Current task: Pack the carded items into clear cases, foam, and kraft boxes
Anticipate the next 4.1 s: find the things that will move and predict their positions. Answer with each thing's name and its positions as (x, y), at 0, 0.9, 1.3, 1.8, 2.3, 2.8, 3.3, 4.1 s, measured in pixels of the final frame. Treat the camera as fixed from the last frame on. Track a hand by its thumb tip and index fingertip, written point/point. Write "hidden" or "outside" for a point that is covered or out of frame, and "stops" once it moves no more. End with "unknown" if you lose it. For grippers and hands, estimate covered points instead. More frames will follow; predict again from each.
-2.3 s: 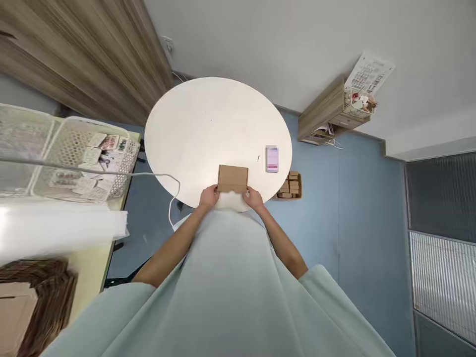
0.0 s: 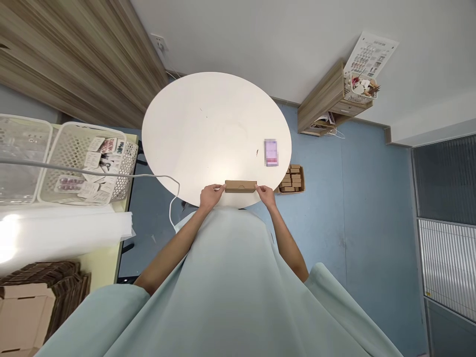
small kraft box: (240, 186) (238, 189) (240, 187) (251, 198) (286, 216) (307, 202) (321, 195) (299, 189)
left hand: (225, 184)/(223, 188) (227, 190)/(225, 188) (229, 197)/(228, 192) (239, 206)/(238, 204) (276, 221)/(273, 219) (297, 210)/(295, 208) (316, 202)/(312, 198) (298, 192)/(297, 190)

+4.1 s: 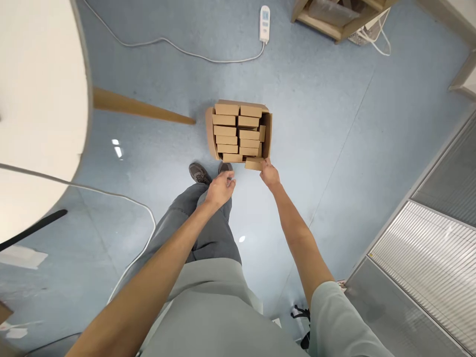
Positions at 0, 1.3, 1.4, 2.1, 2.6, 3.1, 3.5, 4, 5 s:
small kraft box: (254, 164) (251, 185) (251, 185) hidden hidden hidden hidden hidden hidden
left hand: (234, 181)/(236, 174) (216, 240)/(223, 219) (192, 255)/(200, 227) unknown
right hand: (266, 171)/(260, 164) (255, 216)/(251, 218) (242, 225)/(237, 226) unknown

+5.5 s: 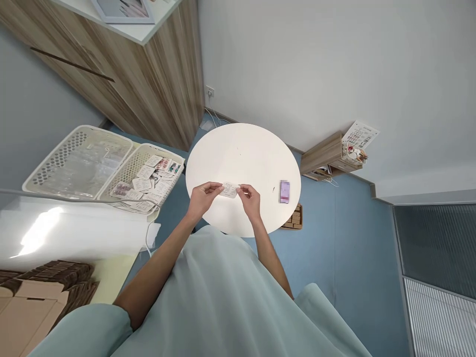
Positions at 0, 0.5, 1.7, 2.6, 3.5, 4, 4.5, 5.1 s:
press-on nail card: (230, 189) (231, 190) (225, 195) (232, 193) (236, 198) (233, 193) (232, 197) (226, 200)
left hand: (226, 187)/(222, 186) (222, 182)/(224, 186) (220, 191)/(230, 193) (225, 193)/(222, 186) (231, 200)/(236, 194) (237, 201)/(228, 188) (228, 196)/(222, 191) (226, 199)/(220, 195)
right hand: (238, 188)/(237, 187) (238, 193)/(236, 192) (230, 199)/(235, 199) (240, 189)/(238, 191) (244, 192)/(240, 195) (237, 197)/(237, 198) (240, 195)/(238, 199) (222, 206)/(229, 184)

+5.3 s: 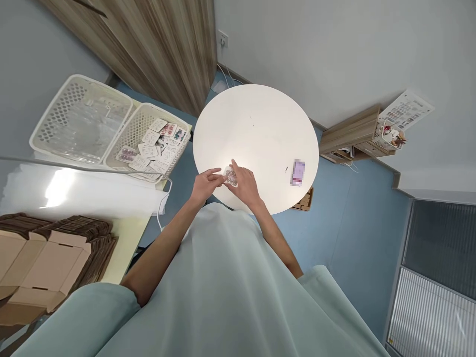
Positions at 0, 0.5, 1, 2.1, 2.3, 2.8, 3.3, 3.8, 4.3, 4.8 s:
clear hinged plastic case: hidden hidden hidden hidden (56, 125) (92, 116) (219, 165) (260, 175) (257, 184) (252, 186)
left hand: (229, 177)/(223, 170) (199, 169)/(200, 167) (151, 157)/(155, 153) unknown
right hand: (225, 181)/(228, 158) (226, 181)/(224, 172) (204, 171)/(201, 174) (165, 171)/(165, 172) (166, 171)/(166, 171) (166, 162)/(171, 160) (232, 167)/(235, 162) (267, 180)/(263, 177) (262, 197)/(264, 174) (252, 198)/(255, 181)

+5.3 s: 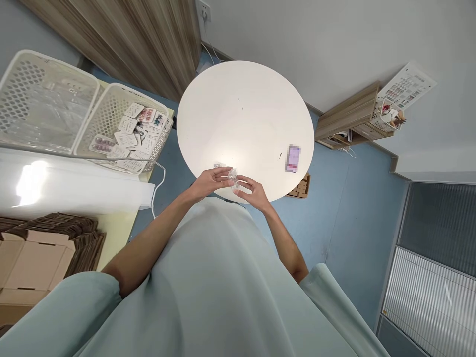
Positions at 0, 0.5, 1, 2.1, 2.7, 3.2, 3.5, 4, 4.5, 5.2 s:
press-on nail card: (219, 166) (219, 166) (219, 166) (219, 166) (222, 170) (226, 172) (238, 162) (234, 172) stops
clear hinged plastic case: (233, 179) (231, 183) (231, 185) (213, 174) (165, 174) (185, 170) (211, 168) (234, 165) (239, 167) (236, 163)
left hand: (235, 183)/(235, 169) (232, 186)/(233, 170) (232, 191)/(234, 175) (209, 178)/(207, 164) (164, 180)/(162, 168) (180, 175)/(182, 163) (203, 170)/(206, 160) (226, 165)/(230, 159) (231, 165)/(236, 159) (228, 164)/(233, 157)
right hand: (233, 192)/(235, 176) (231, 194)/(234, 178) (232, 195)/(235, 181) (230, 159)/(229, 160) (225, 175)/(227, 166) (232, 174)/(233, 170) (243, 167)/(250, 162) (241, 175)/(243, 168) (243, 175)/(241, 169) (254, 140)/(252, 149)

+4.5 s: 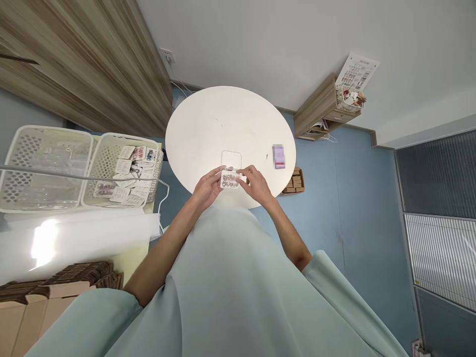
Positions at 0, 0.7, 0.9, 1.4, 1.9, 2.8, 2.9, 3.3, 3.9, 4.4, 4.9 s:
press-on nail card: (231, 179) (227, 180) (227, 180) (225, 177) (224, 179) (203, 186) (204, 188) (202, 188) (202, 188) (202, 188) hidden
clear hinged plastic case: (231, 173) (228, 170) (227, 171) (225, 176) (224, 178) (203, 186) (204, 188) (202, 188) (202, 188) (202, 188) hidden
white foam sheet: (71, 238) (71, 238) (71, 238) (71, 238) (71, 238) (71, 238) (71, 238) (71, 238) (71, 238) (72, 239) (38, 248)
left hand: (223, 173)/(226, 167) (220, 172)/(224, 166) (219, 172)/(223, 166) (220, 170)/(223, 165) (218, 171)/(220, 167) (201, 190)/(198, 190) (200, 193)/(199, 192) (197, 198)/(195, 193) (124, 229)/(112, 225) (121, 228)/(128, 222) (113, 227)/(123, 222)
right hand: (237, 179)/(234, 174) (237, 146)/(238, 155) (236, 152)/(236, 155) (232, 187)/(233, 182) (229, 184)/(233, 190) (208, 190)/(210, 194) (209, 191)/(211, 195) (212, 192)/(213, 195) (147, 212)/(149, 211) (132, 222)/(134, 221) (94, 225)/(114, 216)

